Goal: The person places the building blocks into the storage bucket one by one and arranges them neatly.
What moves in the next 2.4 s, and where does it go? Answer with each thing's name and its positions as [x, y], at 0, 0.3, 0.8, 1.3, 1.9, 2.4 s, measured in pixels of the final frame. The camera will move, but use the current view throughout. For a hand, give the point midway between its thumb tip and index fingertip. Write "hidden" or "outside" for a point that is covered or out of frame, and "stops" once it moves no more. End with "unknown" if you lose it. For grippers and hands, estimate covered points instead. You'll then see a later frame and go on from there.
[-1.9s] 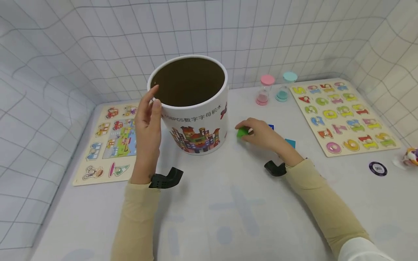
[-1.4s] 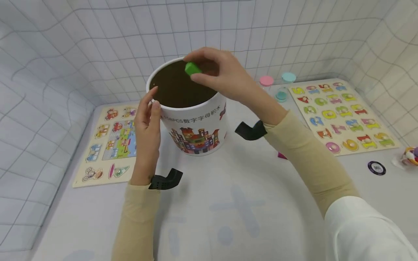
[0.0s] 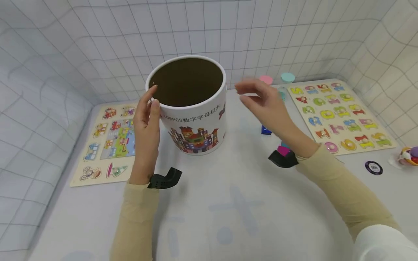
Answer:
blue block with white X: [266, 130] [266, 130] [264, 132] [252, 126] [190, 83] [183, 78]
right hand: [232, 92] [265, 120] [257, 133] [244, 128] [184, 83] [176, 73]

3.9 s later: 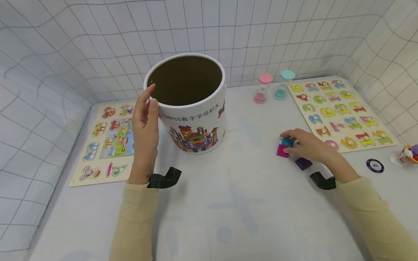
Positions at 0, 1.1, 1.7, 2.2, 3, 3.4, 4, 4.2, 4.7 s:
teal block: [287, 142] [259, 98] [199, 85] hidden hidden hidden hidden hidden hidden
dark purple block: [303, 163] [303, 163] [303, 163] [303, 163] [306, 164] [304, 161] [266, 126] [244, 95] [198, 73]
right hand: [275, 143] [248, 102] [188, 87] [203, 89] [291, 166] [291, 164] [257, 130] [235, 98] [190, 77]

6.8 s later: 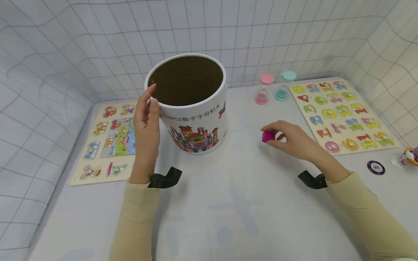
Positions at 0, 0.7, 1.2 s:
magenta block: [268, 136] [196, 67] [194, 71]
right hand: [259, 137] [188, 69] [185, 71]

